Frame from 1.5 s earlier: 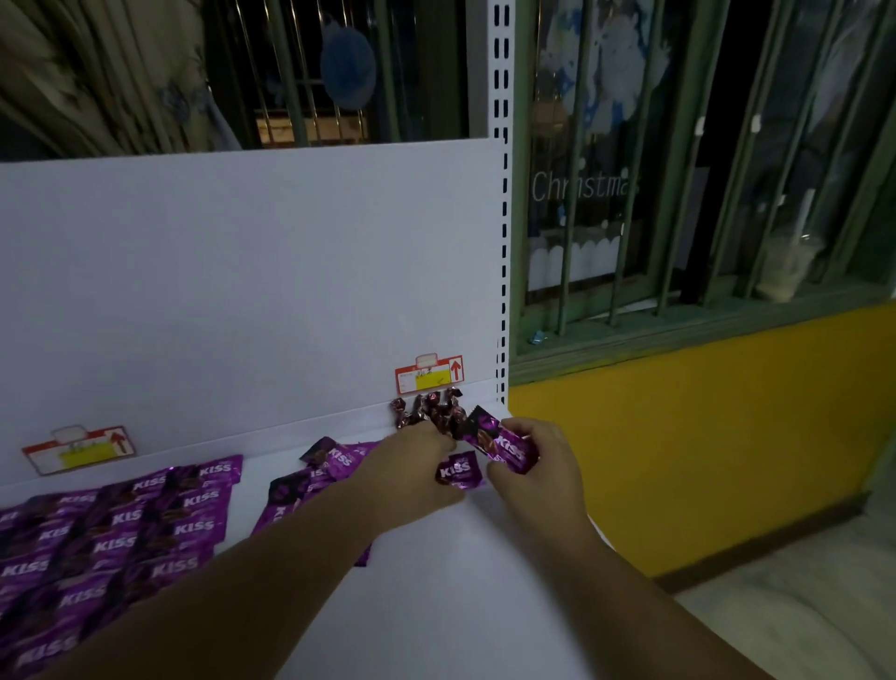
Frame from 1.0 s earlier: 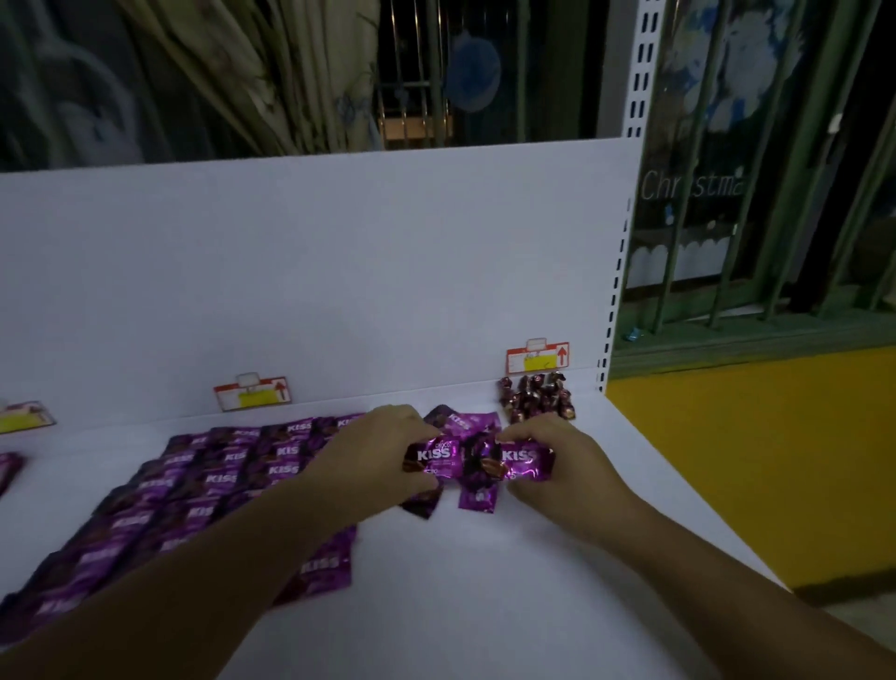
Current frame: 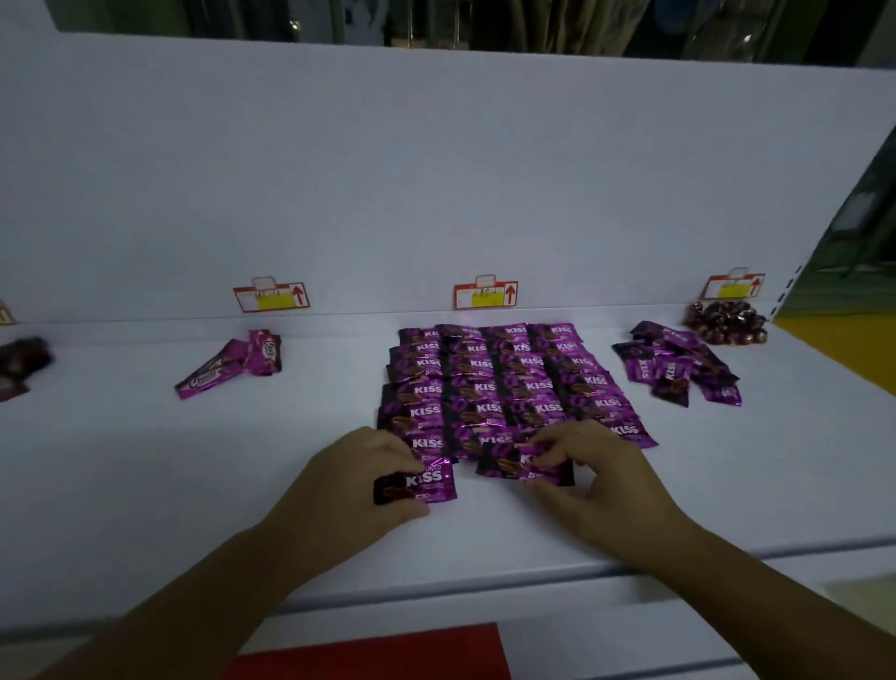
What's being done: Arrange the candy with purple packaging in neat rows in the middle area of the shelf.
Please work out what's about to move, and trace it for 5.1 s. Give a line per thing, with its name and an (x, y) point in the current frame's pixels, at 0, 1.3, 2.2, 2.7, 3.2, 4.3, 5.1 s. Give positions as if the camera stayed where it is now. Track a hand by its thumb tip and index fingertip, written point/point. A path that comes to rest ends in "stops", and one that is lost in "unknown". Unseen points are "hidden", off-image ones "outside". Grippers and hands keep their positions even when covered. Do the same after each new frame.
purple KISS candy packet: (416, 484) (408, 486) (401, 485) stops
purple KISS candy packet: (525, 464) (480, 479) (488, 475) stops
purple KISS candy packet: (672, 381) (672, 381) (672, 381) (683, 377) (708, 397) (691, 427) (489, 406)
purple KISS candy packet: hidden hidden hidden (722, 371) (733, 371) (817, 356) (568, 450)
left hand: (438, 506)/(435, 462) (421, 492)/(432, 469) (616, 373)/(617, 348) (707, 387)/(699, 389) (758, 405)/(713, 361) (676, 401)/(692, 387) (472, 395)/(490, 394)
right hand: (529, 483)/(534, 478) (493, 492)/(480, 482) (713, 422)/(692, 394) (743, 393)/(735, 351) (747, 381)/(745, 374) (779, 381)/(786, 355) (558, 462)/(543, 439)

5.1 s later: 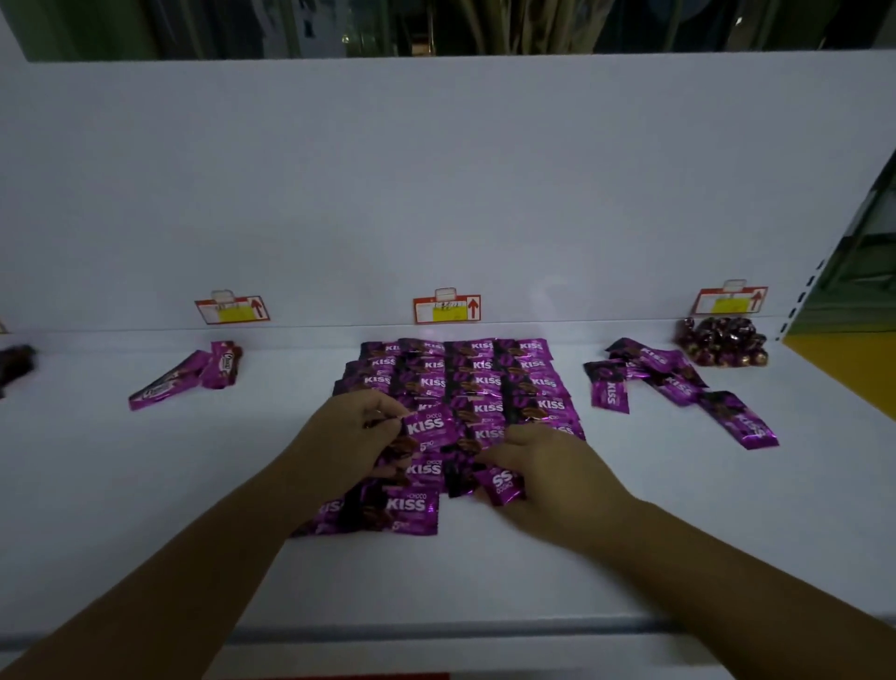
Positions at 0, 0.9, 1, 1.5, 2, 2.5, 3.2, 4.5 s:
purple KISS candy packet: (421, 430) (471, 482) (472, 488) (469, 507) (528, 471) (510, 486) (487, 505) (491, 506)
purple KISS candy packet: (497, 484) (517, 481) (521, 486) (520, 505) (570, 444) (575, 508) (567, 498) (572, 503)
left hand: (397, 419)/(412, 420) (456, 453)/(461, 454) (441, 447)/(443, 448) (432, 506)/(441, 462) (567, 498)/(559, 423) (577, 526)/(569, 509) (530, 524)/(513, 466) (516, 473)/(524, 448)
right hand: (482, 496)/(473, 469) (475, 508)/(487, 479) (478, 513)/(492, 483) (479, 536)/(495, 504) (555, 400)/(520, 432) (573, 532)/(557, 490) (564, 510)/(557, 490) (563, 514)/(564, 489)

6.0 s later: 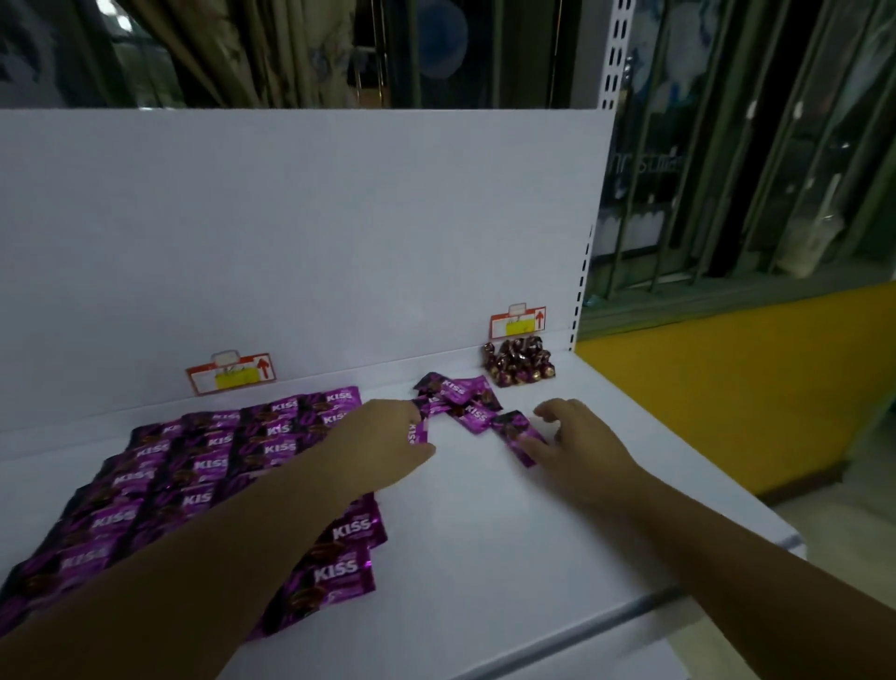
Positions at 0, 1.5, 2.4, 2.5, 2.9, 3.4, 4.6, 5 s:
purple KISS candy packet: (417, 425) (333, 454) outside outside outside outside outside outside
purple KISS candy packet: (519, 436) (447, 465) (294, 632) (303, 628) (303, 630) (311, 623) (274, 591) (285, 609)
left hand: (431, 440)/(417, 427) (318, 432)/(325, 436) outside outside outside outside outside (104, 611)/(141, 527)
right hand: (521, 433)/(533, 407) (430, 499)/(442, 470) outside outside outside outside outside outside/(241, 650)

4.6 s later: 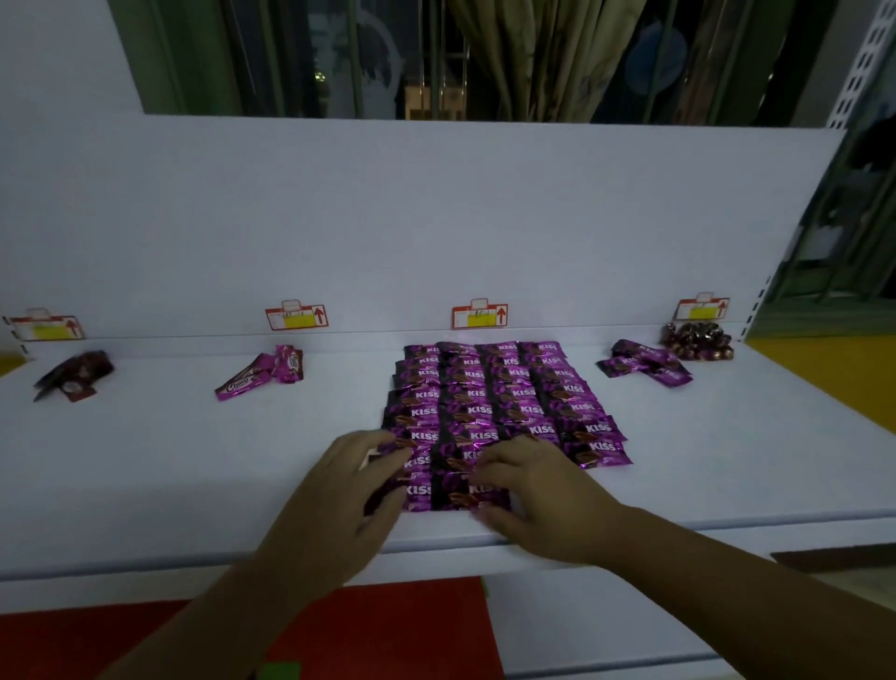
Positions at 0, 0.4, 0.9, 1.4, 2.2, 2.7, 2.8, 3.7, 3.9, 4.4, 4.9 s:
purple KISS candy packet: (619, 366) (619, 366) (619, 366) (619, 366) (625, 367) (625, 364) (627, 360) (539, 384) (518, 384) (513, 410) (595, 438)
purple KISS candy packet: (669, 374) (669, 374) (669, 374) (669, 374) (675, 386) (684, 391) (686, 390) (638, 485) (573, 492) (538, 489) (538, 489)
left hand: (405, 488)/(415, 452) (496, 425)/(498, 387) (634, 404)/(628, 389) (669, 394)/(663, 385) (633, 373)/(622, 348) (630, 372)/(638, 353) (631, 369)/(636, 351) (545, 391)/(555, 369) (523, 390)/(526, 369) (497, 405)/(520, 391) (562, 420)/(583, 402)
right hand: (476, 510)/(468, 484) (581, 509)/(567, 469) (738, 468)/(710, 436) (747, 449)/(722, 425) (688, 389)/(703, 395) (688, 396)/(678, 379) (692, 398)/(685, 382) (665, 496)/(646, 481) (591, 508)/(581, 491) (564, 460)/(555, 444) (622, 451)/(613, 427)

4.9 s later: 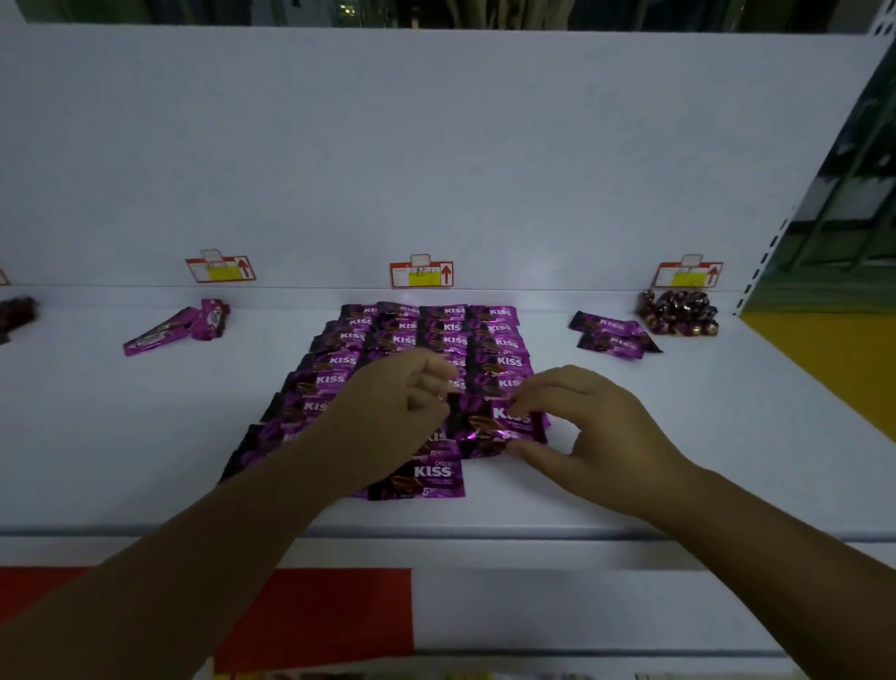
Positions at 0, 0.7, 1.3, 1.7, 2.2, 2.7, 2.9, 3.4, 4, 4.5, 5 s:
purple KISS candy packet: (497, 423) (503, 474) (496, 448) stops
purple KISS candy packet: (599, 324) (599, 324) (599, 324) (599, 324) (600, 338) (607, 363) (611, 363) (557, 313) (520, 301) (482, 275) (510, 308)
purple KISS candy packet: (643, 338) (643, 338) (643, 338) (643, 338) (634, 348) (646, 350) (668, 339) (643, 336) (573, 344) (546, 317) (553, 303)
purple KISS candy packet: (610, 345) (610, 345) (610, 345) (610, 345) (610, 374) (627, 414) stops
left hand: (447, 402)/(467, 383) (450, 472)/(456, 457) (520, 322)/(539, 321) (600, 342)/(601, 324) (618, 360)/(604, 328) (627, 362)/(609, 345) (624, 371)/(611, 352) (557, 310)/(565, 298) (523, 294)/(526, 287) (478, 271)/(493, 257) (496, 296)/(504, 291)
right hand: (506, 444)/(509, 414) (514, 495)/(516, 474) (603, 401)/(610, 366) (648, 362)/(643, 334) (649, 348)/(651, 355) (655, 350)/(656, 345) (676, 340)/(678, 310) (652, 323)/(641, 306) (619, 334)/(587, 326) (571, 325)/(563, 334) (566, 292)/(562, 278)

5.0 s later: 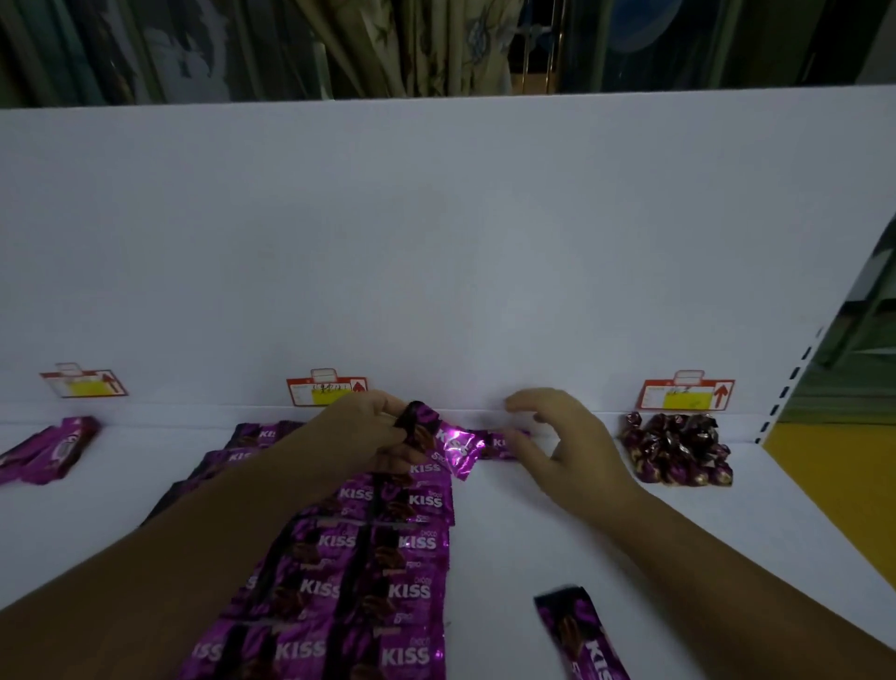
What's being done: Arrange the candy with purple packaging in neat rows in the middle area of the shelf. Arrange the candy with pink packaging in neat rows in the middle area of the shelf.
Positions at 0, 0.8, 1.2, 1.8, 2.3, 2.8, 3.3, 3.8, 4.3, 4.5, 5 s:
purple KISS candy packet: (441, 439) (484, 473) (490, 469) stops
purple KISS candy packet: (581, 638) (581, 638) (581, 638) (543, 525) (503, 470) (490, 500) (502, 499) (491, 499) stops
left hand: (410, 434)/(421, 426) (427, 457)/(434, 458) unknown
right hand: (505, 431)/(503, 407) (497, 489)/(483, 483) (514, 432)/(507, 427) (542, 513)/(550, 501) (515, 475)/(507, 459) (498, 485)/(490, 474) (503, 475)/(495, 473) (501, 480)/(493, 455) (498, 480)/(495, 451) (479, 487)/(477, 467) outside/(15, 598)

